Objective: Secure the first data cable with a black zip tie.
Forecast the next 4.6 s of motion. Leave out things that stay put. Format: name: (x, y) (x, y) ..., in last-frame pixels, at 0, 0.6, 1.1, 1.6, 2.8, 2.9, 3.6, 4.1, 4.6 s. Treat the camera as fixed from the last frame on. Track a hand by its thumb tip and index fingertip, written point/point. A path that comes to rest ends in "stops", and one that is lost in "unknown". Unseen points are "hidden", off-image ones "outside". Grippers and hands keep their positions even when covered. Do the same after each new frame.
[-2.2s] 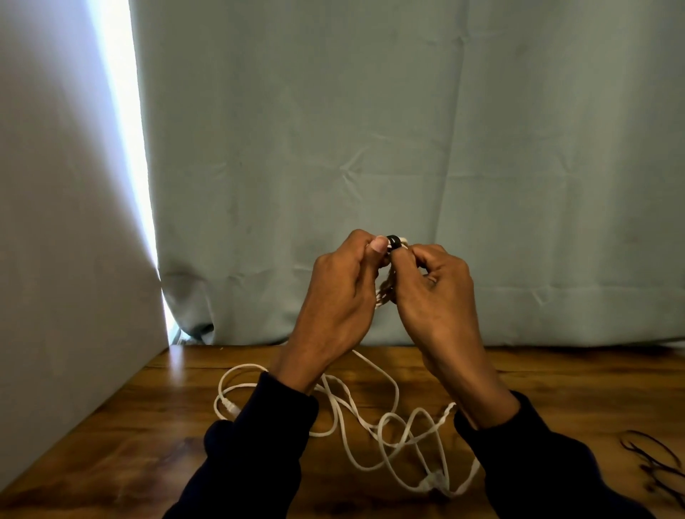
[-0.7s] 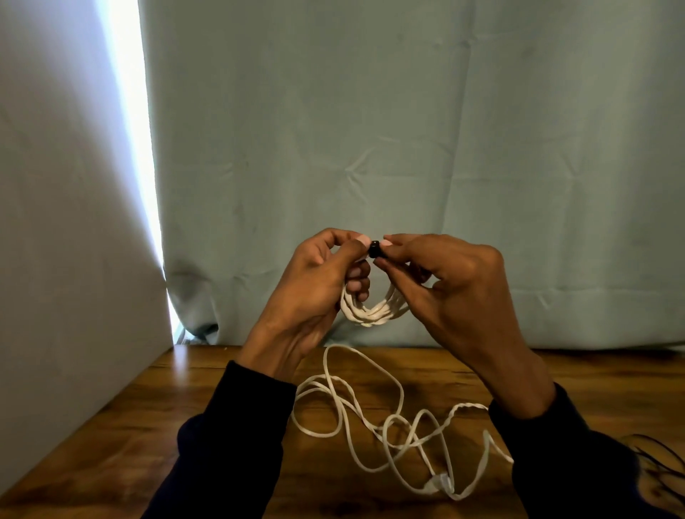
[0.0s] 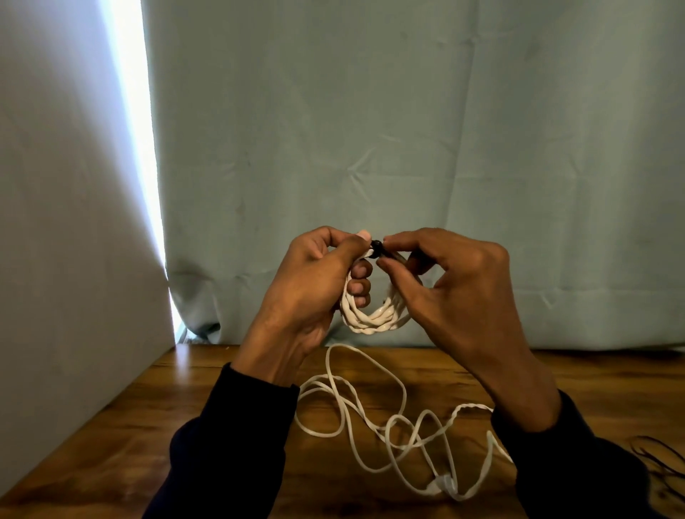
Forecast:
coiled white cable with black zip tie: (377, 294) (394, 291) (419, 280) (415, 264) (390, 268) (386, 266) (382, 267) (395, 273) (392, 268)
left hand: (364, 234)/(366, 248) (370, 230)/(377, 243) (382, 231)/(393, 236) (379, 244)/(383, 233) (361, 257)/(358, 251) (355, 253)/(358, 254) (358, 252)/(355, 239) (378, 273)/(368, 243) (338, 263)/(359, 247)
right hand: (383, 258)/(387, 238) (407, 246)/(404, 245) (421, 240)/(415, 237) (403, 252)/(413, 223) (405, 260)/(413, 233) (406, 256)/(413, 236) (389, 267)/(391, 261) (389, 265)/(396, 246) (394, 269)/(394, 247)

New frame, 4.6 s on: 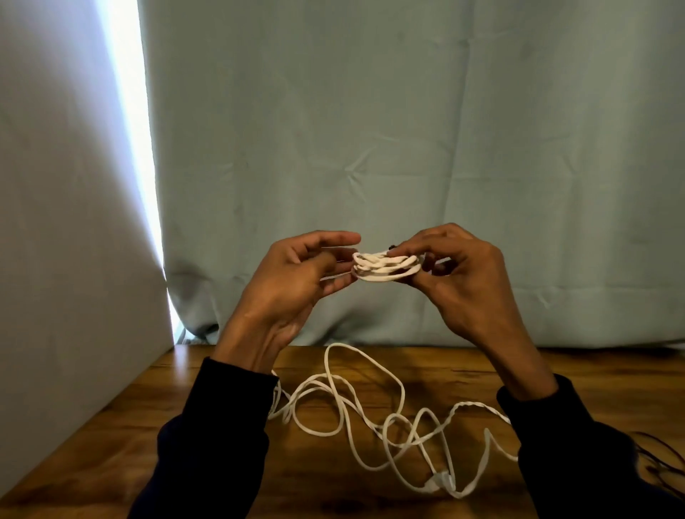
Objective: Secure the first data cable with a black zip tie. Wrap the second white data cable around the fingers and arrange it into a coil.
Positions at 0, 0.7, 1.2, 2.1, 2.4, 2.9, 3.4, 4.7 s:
coiled white cable with black zip tie: (386, 266) (424, 254) (594, 342) (575, 431) (580, 438) (580, 438) hidden hidden
twisted white data cable: (430, 434) (430, 434) (430, 434) (430, 434) (430, 434) (444, 343) (384, 323) (360, 305)
smooth white data cable: (317, 400) (317, 400) (317, 400) (317, 400) (317, 400) (317, 400) (317, 400) (327, 461)
left hand: (336, 262)/(357, 246) (383, 266)/(380, 253) (482, 326)/(474, 317) (475, 380)/(474, 375) (450, 426)/(440, 418) (416, 328)/(418, 344) (369, 298)/(374, 302) (332, 255)/(343, 273)
right hand: (391, 268)/(391, 246) (434, 264)/(430, 262) (561, 326)/(559, 336) (525, 382)/(536, 387) (468, 420)/(454, 393) (446, 309)/(451, 318) (384, 284)/(375, 237) (359, 236)/(361, 234)

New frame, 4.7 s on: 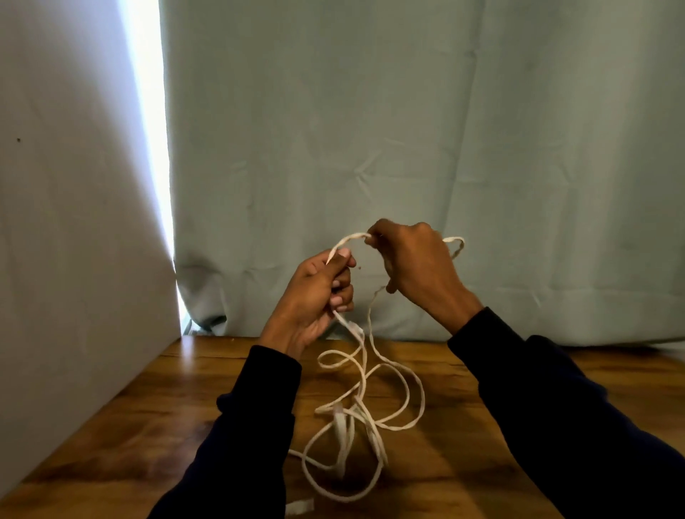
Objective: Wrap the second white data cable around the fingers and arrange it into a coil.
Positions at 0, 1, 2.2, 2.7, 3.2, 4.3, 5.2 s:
twisted white data cable: (371, 300) (382, 285) (392, 295) (401, 299) (404, 307) (385, 306) (410, 283)
smooth white data cable: (345, 439) (316, 408) (335, 377) (367, 418) stops
left hand: (346, 253)/(356, 269) (367, 254)/(372, 274) (349, 257)/(355, 275) (344, 242)/(366, 258) (390, 253)/(417, 264) (365, 235)/(400, 220) (404, 248)/(433, 302)
right hand: (371, 235)/(372, 233) (405, 219)/(400, 188) (392, 214)/(393, 222) (386, 239)/(389, 226) (396, 243)/(396, 251) (375, 325)/(366, 306) (425, 252)/(430, 236)

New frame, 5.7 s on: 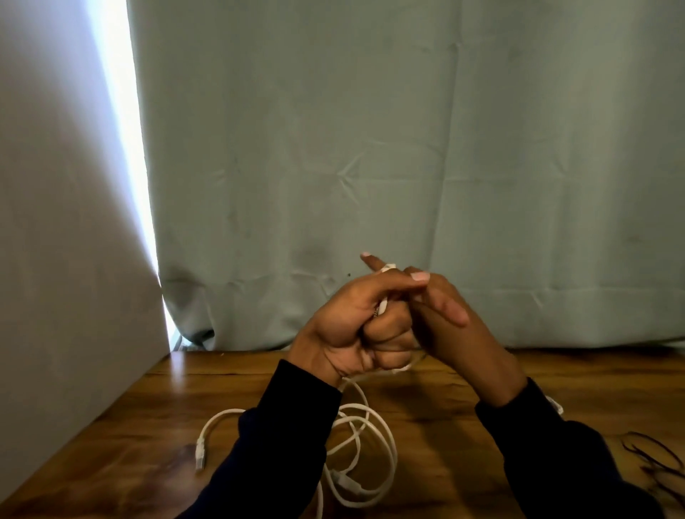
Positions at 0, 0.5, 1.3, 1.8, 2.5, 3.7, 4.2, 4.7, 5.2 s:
twisted white data cable: (383, 300) (350, 296) (355, 281) (359, 322) (346, 281) (384, 301) (355, 288) (355, 306) (376, 302)
smooth white data cable: (353, 449) (353, 449) (370, 466) (378, 463) (377, 472) (463, 444) (431, 437) (442, 454) (429, 449)
left hand: (435, 284)/(479, 325) (366, 253)/(387, 221) (357, 231)/(375, 312) (397, 286)/(396, 370) (347, 231)/(360, 189) (406, 260)/(421, 324) (363, 244)/(382, 220) (360, 248)/(395, 261) (415, 303)/(405, 351)
right hand: (396, 292)/(379, 264) (370, 355)/(352, 327) (369, 275)/(362, 251) (382, 267)/(389, 266) (352, 353)/(341, 333) (401, 275)/(382, 243) (349, 348)/(354, 352) (378, 306)/(370, 287) (404, 268)/(381, 248)

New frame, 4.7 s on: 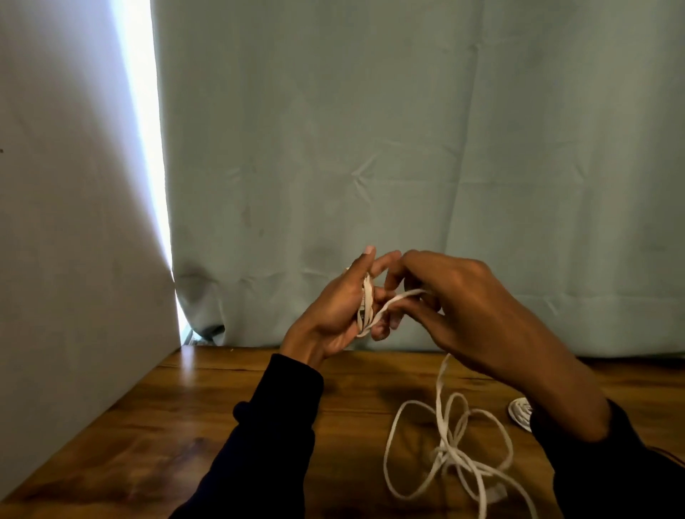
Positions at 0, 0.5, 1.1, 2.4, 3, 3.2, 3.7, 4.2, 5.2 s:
twisted white data cable: (368, 307) (390, 304) (376, 288) (383, 300) (367, 299) (351, 287) (357, 277) (321, 272) (390, 315)
smooth white data cable: (455, 460) (442, 454) (415, 436) (448, 425) (423, 462) (418, 465) (429, 437) (432, 454) (426, 460)
left hand: (375, 248)/(409, 263) (430, 306)/(419, 354) (398, 252)/(446, 247) (421, 315)/(398, 362) (392, 258)/(406, 207) (363, 238)/(361, 193) (401, 268)/(422, 285) (372, 261)/(353, 300) (392, 259)/(435, 352)
right hand: (392, 308)/(385, 289) (419, 270)/(397, 249) (392, 325)/(375, 313) (422, 273)/(410, 255) (367, 346)/(360, 337) (363, 372)/(359, 366) (390, 350)/(379, 319) (407, 392)/(391, 319) (407, 257)/(399, 277)

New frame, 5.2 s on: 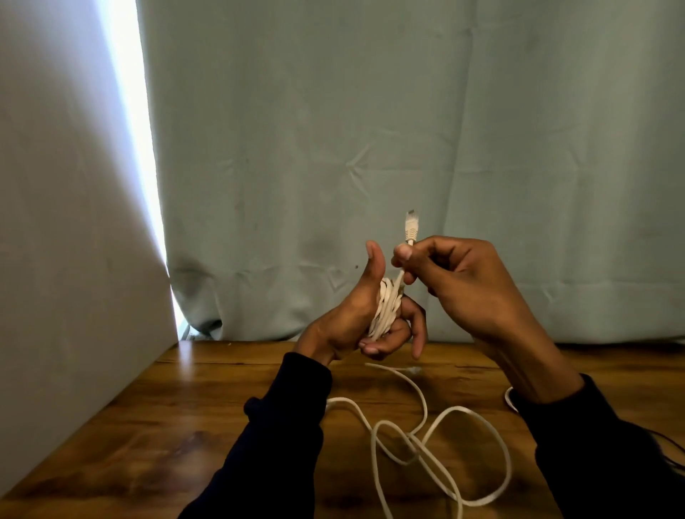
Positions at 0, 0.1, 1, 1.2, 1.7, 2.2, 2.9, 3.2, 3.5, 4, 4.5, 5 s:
twisted white data cable: (386, 305) (390, 305) (367, 304) (362, 296) (365, 299) (381, 287) (393, 279) (387, 276) (393, 281) (399, 279) stops
left hand: (388, 249)/(432, 341) (405, 255)/(420, 358) (420, 282)/(383, 349) (400, 270)/(376, 337) (381, 262)/(399, 315) (406, 256)/(398, 281) (388, 252)/(395, 264) (375, 239)/(387, 260) (384, 241)/(391, 265) (394, 247)/(397, 267) (391, 238)/(398, 262) (400, 237)/(410, 269)
right hand: (403, 247)/(395, 267) (404, 245)/(397, 268) (400, 248)/(355, 265) (388, 271)/(356, 255) (383, 273)/(373, 250) (402, 262)/(391, 247) (411, 258)/(408, 243) (398, 263)/(395, 244) (418, 258)/(401, 246) (412, 253)/(422, 241) (398, 267)/(425, 252) (406, 258)/(404, 252)

